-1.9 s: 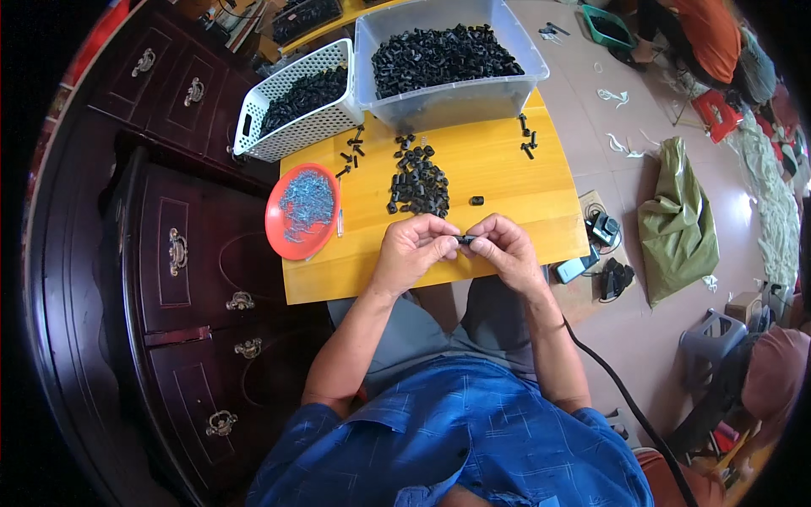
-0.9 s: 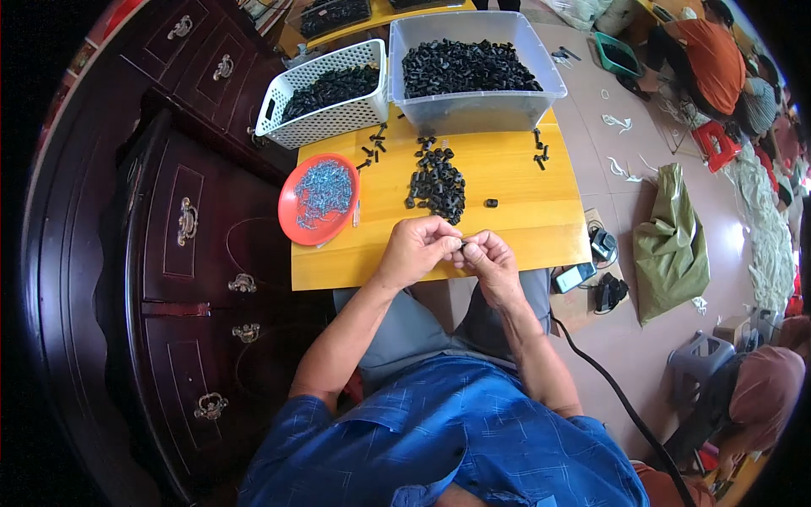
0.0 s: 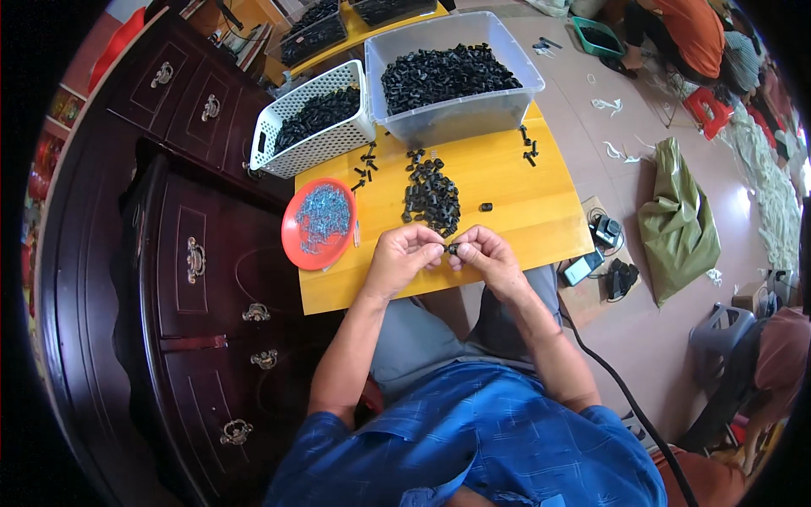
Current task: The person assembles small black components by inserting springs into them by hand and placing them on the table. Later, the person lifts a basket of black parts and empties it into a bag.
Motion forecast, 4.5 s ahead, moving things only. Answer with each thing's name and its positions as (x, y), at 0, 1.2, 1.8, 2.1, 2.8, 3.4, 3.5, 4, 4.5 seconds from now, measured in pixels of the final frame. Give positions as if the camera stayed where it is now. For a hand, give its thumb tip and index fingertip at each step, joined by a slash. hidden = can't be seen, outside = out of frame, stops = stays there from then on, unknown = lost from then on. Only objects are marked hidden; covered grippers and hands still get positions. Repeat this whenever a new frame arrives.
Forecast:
black plastic cord lock: (452, 248) (448, 238) (437, 229) (419, 223) hidden hidden hidden hidden hidden
yellow wooden table: (437, 203) (437, 203) (437, 203) (437, 203) (437, 203) (437, 203) (437, 203) (416, 197) (420, 192)
left hand: (440, 247)/(441, 243) (447, 249)/(444, 226) (437, 238)/(434, 215) (424, 232)/(419, 211) (325, 150)/(322, 132) (370, 254)/(370, 250) (368, 247)/(368, 243) (372, 240)/(372, 238) (376, 239)/(375, 237)
right hand: (461, 246)/(457, 245) (457, 240)/(447, 239) (463, 229)/(449, 231) (453, 265)/(455, 254) (435, 291)/(427, 264) (443, 281)/(434, 255) (443, 277)/(434, 251) (444, 269)/(436, 245) (445, 264)/(438, 239)

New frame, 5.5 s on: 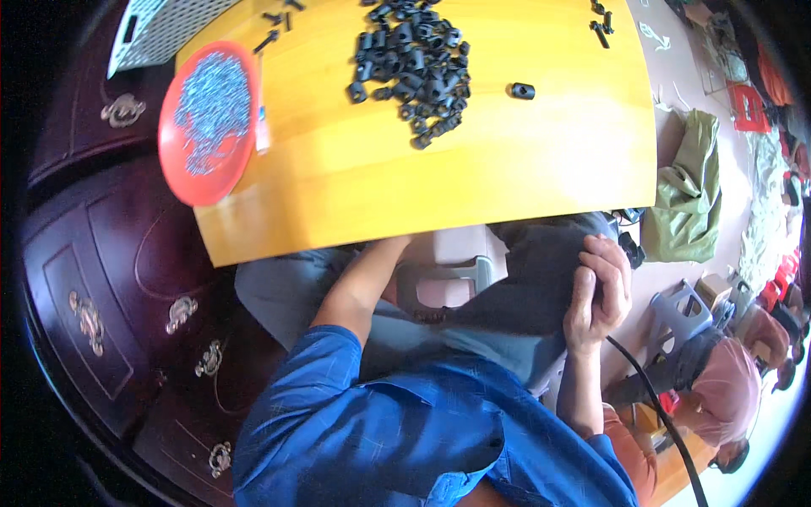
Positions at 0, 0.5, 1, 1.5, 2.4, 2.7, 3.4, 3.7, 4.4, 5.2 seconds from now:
black plastic cord lock: (522, 91) (522, 91) (522, 91) (522, 91) (522, 91) (522, 91) (522, 91) (522, 91) (522, 91) (522, 138)
yellow wooden table: (424, 108) (424, 108) (424, 108) (424, 108) (424, 108) (424, 108) (375, 56) (381, 87) (399, 102) (399, 102)
right hand: (581, 268)/(582, 259) (578, 303)/(582, 296) (578, 308)/(581, 299) (578, 308)/(583, 297) (546, 237)/(555, 205) (563, 147)/(538, 133) (524, 133)/(500, 121) (536, 172)/(512, 156) (507, 251)/(479, 253) (523, 159)/(531, 141)

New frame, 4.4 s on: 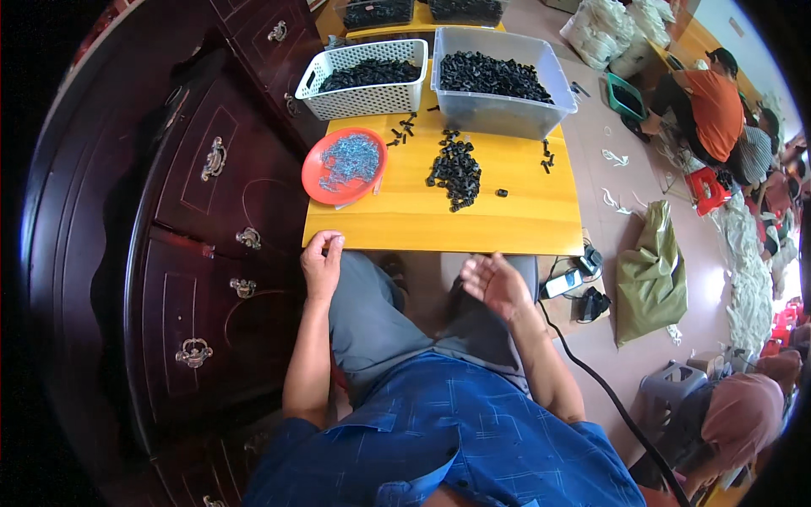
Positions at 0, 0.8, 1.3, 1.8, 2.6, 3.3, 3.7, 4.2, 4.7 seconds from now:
black plastic cord lock: (502, 193) (502, 193) (496, 204) (490, 215) (493, 213) (487, 214) stops
left hand: (339, 238)/(338, 236) (363, 250)/(363, 246) (414, 242)/(414, 239) (474, 214)/(476, 211) (449, 216)/(446, 209) (452, 215)/(453, 213) (470, 216)/(473, 214) stops
right hand: (497, 252)/(481, 256) (503, 197)/(507, 189) (499, 213)/(500, 211) (492, 217)/(490, 214) stops

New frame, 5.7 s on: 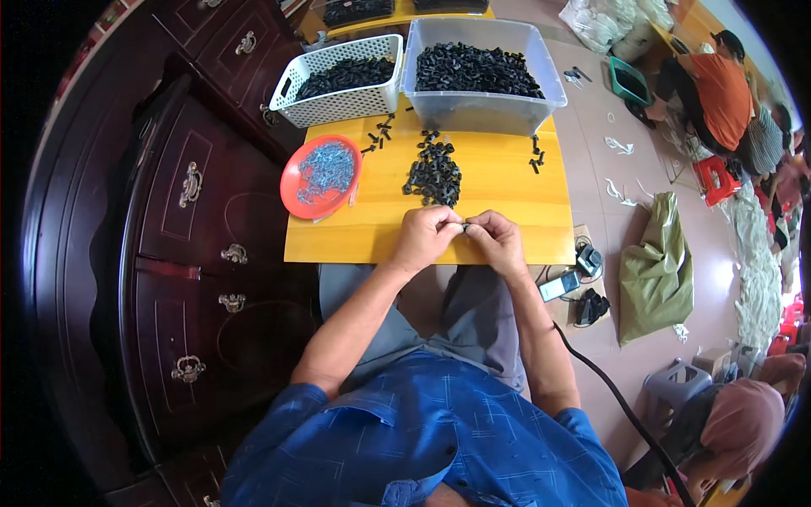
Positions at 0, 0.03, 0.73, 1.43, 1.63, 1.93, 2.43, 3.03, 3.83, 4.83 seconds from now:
black plastic cord lock: (465, 227) (466, 225) (462, 216) (447, 217) (440, 215) (414, 202) hidden hidden hidden hidden
black plastic cord lock: hidden hidden hidden hidden hidden hidden hidden (410, 187) (440, 226) (472, 214)
left hand: (458, 224)/(458, 222) (459, 223)/(459, 221) (461, 226)/(464, 199) (445, 224)/(448, 203) (440, 222)/(443, 202) (418, 215)/(418, 198) (359, 131)/(355, 111) (408, 195)/(406, 182) (444, 237)/(444, 220) (428, 144)/(428, 141)
right hand: (471, 227)/(469, 227) (471, 226)/(469, 226) (472, 216)/(465, 216) (456, 215)/(454, 220) (452, 210)/(448, 218) (481, 195)/(474, 200) (478, 200)/(479, 202) (478, 202)/(479, 204) (447, 222)/(441, 217) (475, 209)/(472, 210)

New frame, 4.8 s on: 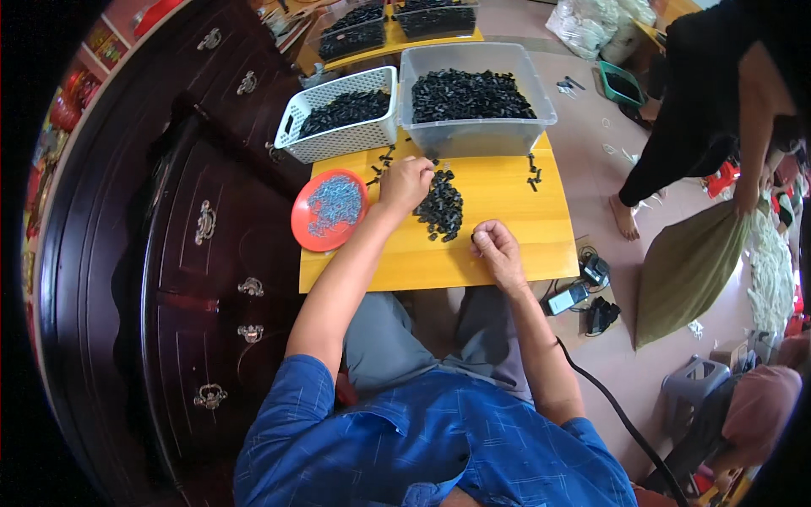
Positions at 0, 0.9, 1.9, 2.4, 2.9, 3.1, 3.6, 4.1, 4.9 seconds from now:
left hand: (428, 172)/(429, 169) (302, 133)/(304, 148) (306, 138)/(319, 143) (315, 142)/(359, 167) outside outside (360, 452)/(370, 455) (420, 220)/(419, 210) (444, 164)/(443, 166)

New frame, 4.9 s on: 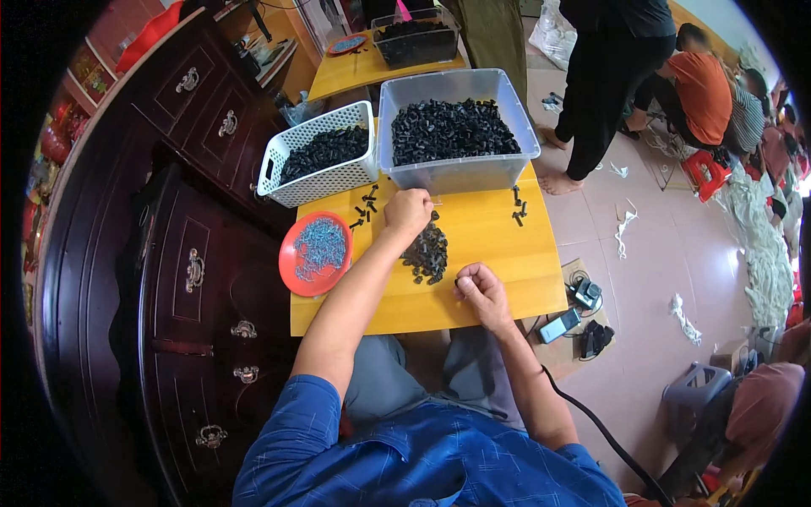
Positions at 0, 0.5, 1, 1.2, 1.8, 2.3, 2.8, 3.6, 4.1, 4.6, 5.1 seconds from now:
black plastic cord lock: (457, 281) (457, 282) (457, 282) (461, 280) (456, 271) (442, 270) (462, 258) (455, 256) (463, 271) stops
white perforated basket of black parts: (319, 155) (319, 155) (319, 155) (319, 155) (319, 155) (319, 155) (319, 155) (317, 151) (317, 72) (449, 63) (442, 58)
left hand: (429, 201)/(428, 203) (435, 201)/(436, 201) (431, 202)/(427, 204) (432, 209)/(428, 208) (446, 263)/(442, 258) (439, 262)/(434, 261) (359, 193)/(360, 200) (288, 173)/(294, 170) (269, 98)/(269, 101) (387, 78)/(386, 80) (354, 123)/(365, 51)

